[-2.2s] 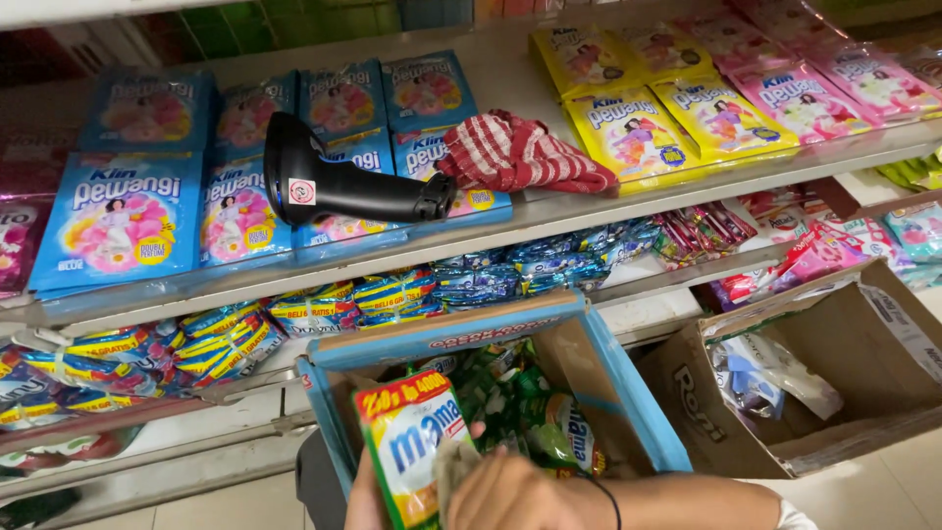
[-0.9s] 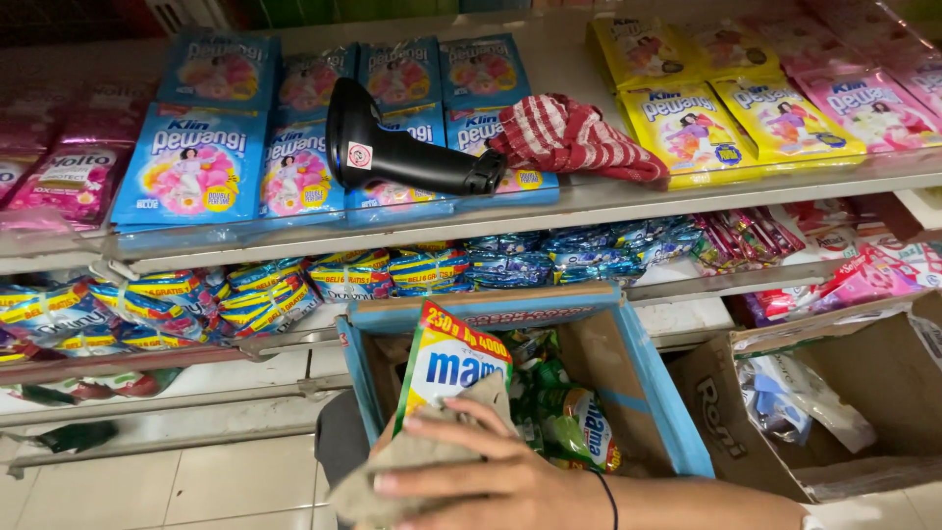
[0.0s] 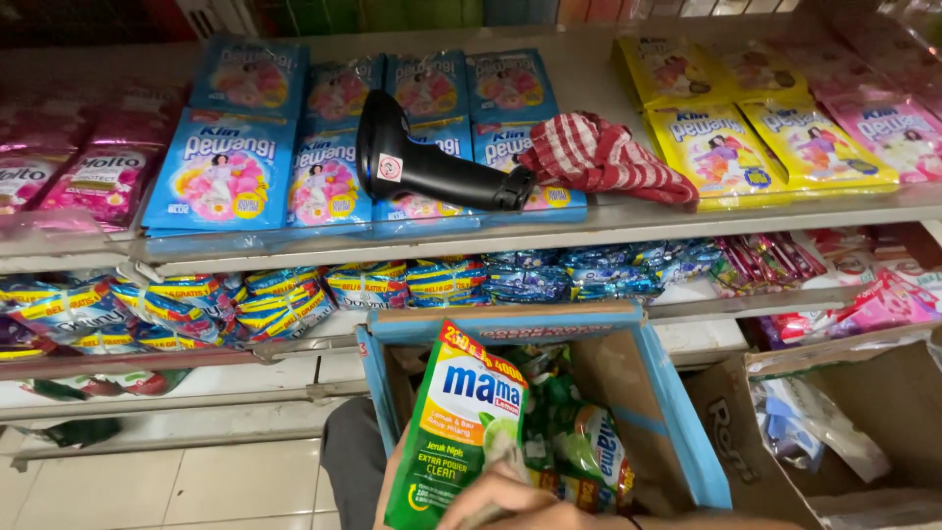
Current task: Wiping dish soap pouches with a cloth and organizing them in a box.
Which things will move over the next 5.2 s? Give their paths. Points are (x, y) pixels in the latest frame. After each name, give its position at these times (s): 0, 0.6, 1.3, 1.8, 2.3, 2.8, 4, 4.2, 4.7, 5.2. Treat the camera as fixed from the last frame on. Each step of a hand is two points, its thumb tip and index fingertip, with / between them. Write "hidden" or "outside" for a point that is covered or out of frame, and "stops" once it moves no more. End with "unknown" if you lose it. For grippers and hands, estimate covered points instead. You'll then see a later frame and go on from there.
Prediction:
green Mama Lemon dish soap pouch: hidden (466, 445) (467, 449) (468, 445) (455, 443) (420, 420) (438, 442) (437, 439) (436, 441) (447, 457)
beige cloth: (500, 478) (440, 497) (453, 421) (464, 368) (486, 352) (467, 502) (617, 254) (645, 210) stops
red and white striped cloth: (601, 159) (601, 159) (601, 159) (601, 159) (601, 159) (601, 159) (601, 159) (601, 159) (721, 110) (402, 387)
right hand: outside/(451, 520) (489, 527)/(469, 512) (495, 490)/(447, 458) (500, 409)/(460, 380) (516, 392)/(493, 354) outside/(483, 520) (630, 163)/(646, 143) (621, 160)/(649, 140) (736, 144)/(733, 153) (427, 442)/(391, 387)

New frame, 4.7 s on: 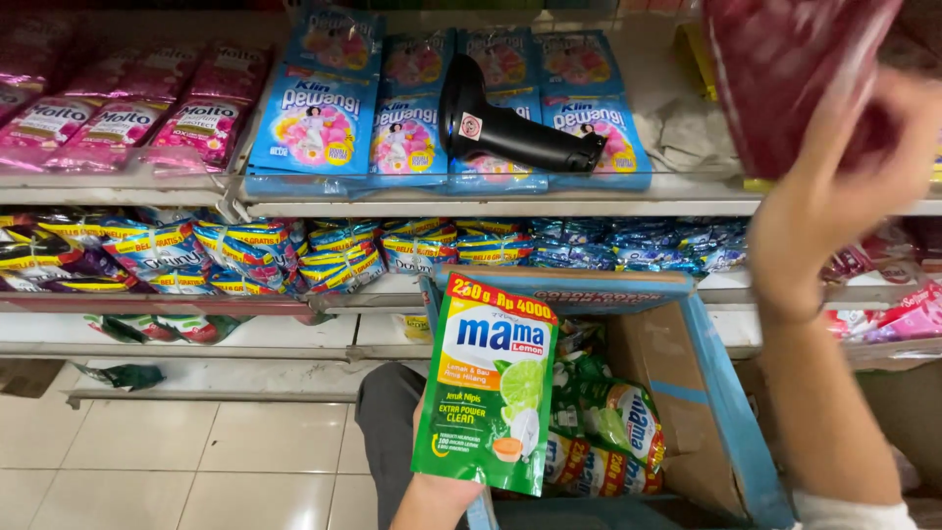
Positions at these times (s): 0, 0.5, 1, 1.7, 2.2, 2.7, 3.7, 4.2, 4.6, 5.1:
green Mama Lemon dish soap pouch: (487, 386) (496, 402) (498, 413) (507, 386) (502, 375) (498, 421) (495, 367) (488, 376) (503, 381) (493, 387)
red and white striped cloth: (795, 81) (461, 331) (476, 338) (451, 471) (453, 452) (495, 340) (480, 433) (489, 443) (458, 473) (475, 463)
left hand: (452, 372)/(489, 353) (458, 366)/(496, 348) (461, 380)/(496, 360) (454, 395)/(499, 377) (453, 386)/(493, 365) (464, 378)/(502, 362) (443, 383)/(485, 353) (448, 373)/(490, 340) (474, 494)/(509, 448) (501, 459)/(514, 397)
right hand: (814, 107)/(808, 118) (489, 376)/(462, 320) (511, 383)/(474, 350) (513, 478)/(476, 463) (511, 465)/(474, 449) (530, 388)/(496, 344) (524, 465)/(482, 444) (512, 455)/(496, 432) (494, 486)/(464, 478) (505, 503)/(479, 477)

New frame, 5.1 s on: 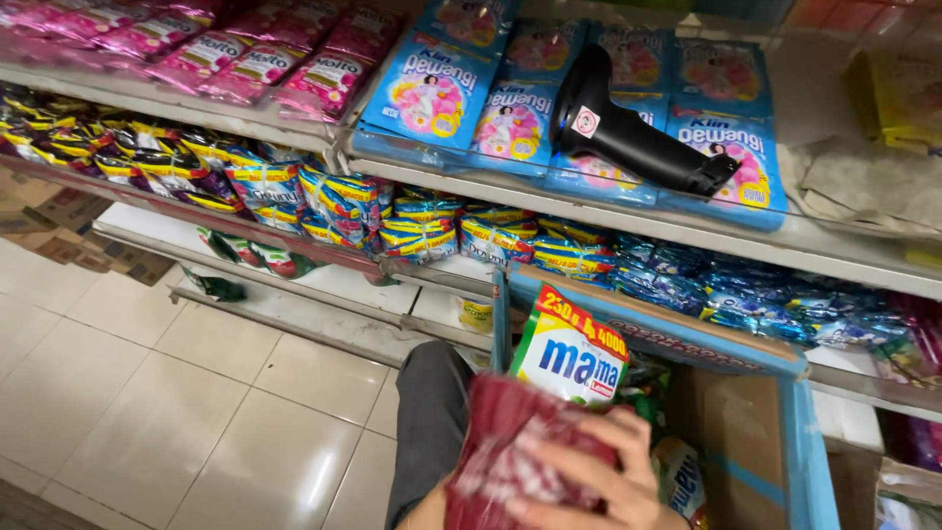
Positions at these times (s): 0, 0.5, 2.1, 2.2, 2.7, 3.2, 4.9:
green Mama Lemon dish soap pouch: (559, 386) (562, 435) (664, 317) (622, 351) (558, 363) (556, 412) hidden
red and white striped cloth: (523, 456) (607, 404) (581, 354) (586, 350) (537, 405) (561, 391) (668, 443)
left hand: (553, 461)/(578, 403) (556, 418)/(575, 344) (564, 387)/(569, 372) (558, 378)/(573, 360) (495, 383)/(537, 363) (509, 405)/(547, 387) unknown
right hand: (549, 506)/(531, 471) (586, 473)/(627, 394) (599, 393)/(583, 353) (594, 396)/(572, 356) (552, 443)/(531, 399) (569, 432)/(561, 380) (637, 490)/(658, 445)

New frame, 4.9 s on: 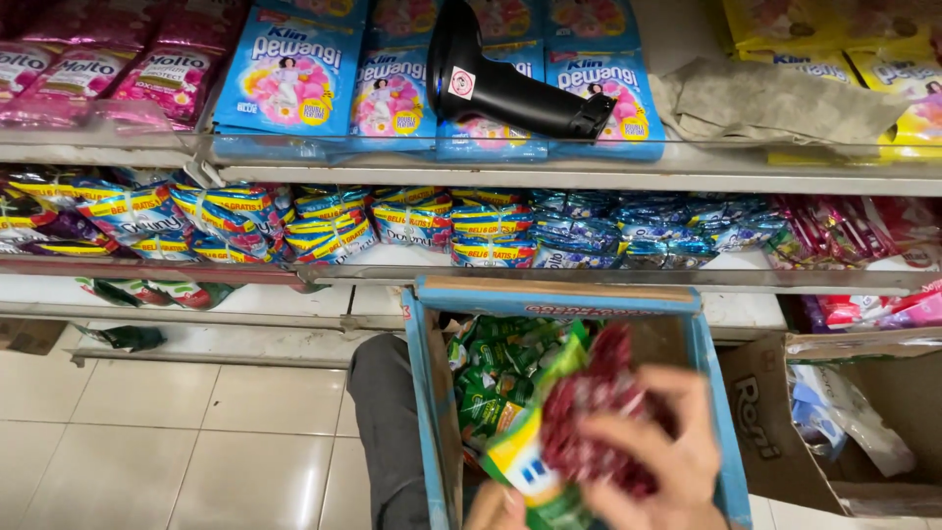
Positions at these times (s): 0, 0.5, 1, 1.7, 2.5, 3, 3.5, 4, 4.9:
green Mama Lemon dish soap pouch: hidden (514, 457) (518, 468) (507, 417) (499, 446) (465, 428) (469, 418) (446, 390) (460, 395)
red and white striped cloth: (596, 417) (572, 405) (553, 375) (505, 488) (553, 377) (547, 391) (556, 392) (537, 434) (591, 402)
right hand: (577, 469)/(586, 424) (564, 466)/(560, 415) (555, 445)/(544, 381) (537, 511)/(543, 476) (546, 435)/(551, 377) (541, 438)/(544, 384) (543, 416)/(545, 372) (543, 470)/(535, 448) (548, 462)/(596, 452)

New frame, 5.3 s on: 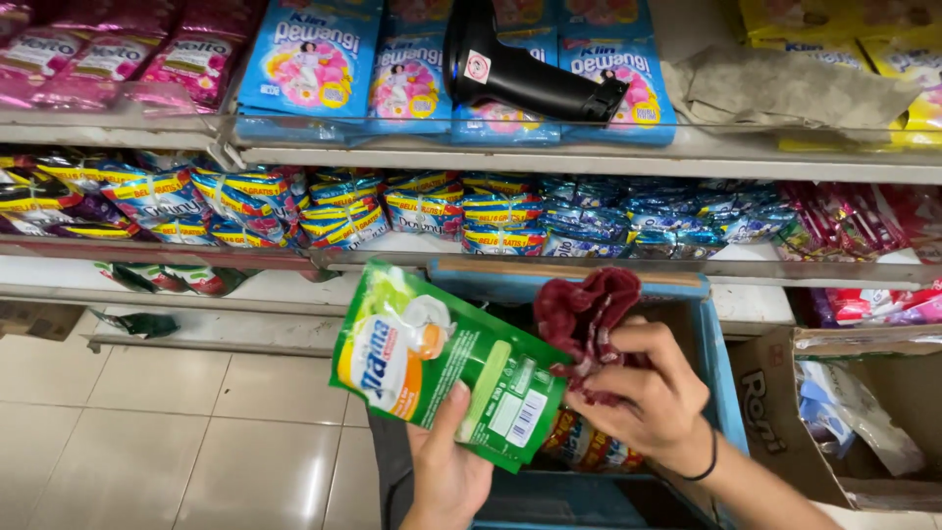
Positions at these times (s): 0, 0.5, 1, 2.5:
green Mama Lemon dish soap pouch: (449, 368) (347, 382) (277, 431) (242, 455)
red and white striped cloth: (589, 327) (587, 48) (452, 60) (452, 60)
black barcode scanner: (523, 74) (523, 74) (508, 41) (541, 435)
left hand: (459, 392)/(451, 352) (375, 410)/(342, 364) (331, 437)/(277, 405) (301, 436)/(235, 422)
right hand: (560, 383)/(601, 366) (624, 65)/(638, 12) (523, 102)/(533, 20) (616, 448)/(578, 403)

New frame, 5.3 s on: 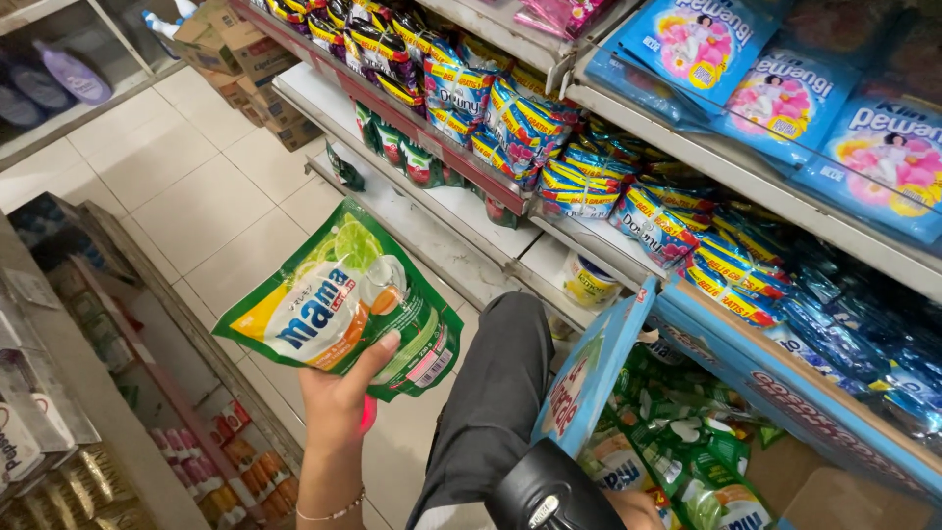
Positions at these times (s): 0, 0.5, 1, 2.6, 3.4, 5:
green Mama Lemon dish soap pouch: (353, 309) (335, 311) (397, 330) hidden hidden hidden
black barcode scanner: hidden hidden (661, 446) outside stops
left hand: (389, 344)/(363, 302) (375, 342)/(345, 302) (432, 363)/(411, 314) unknown

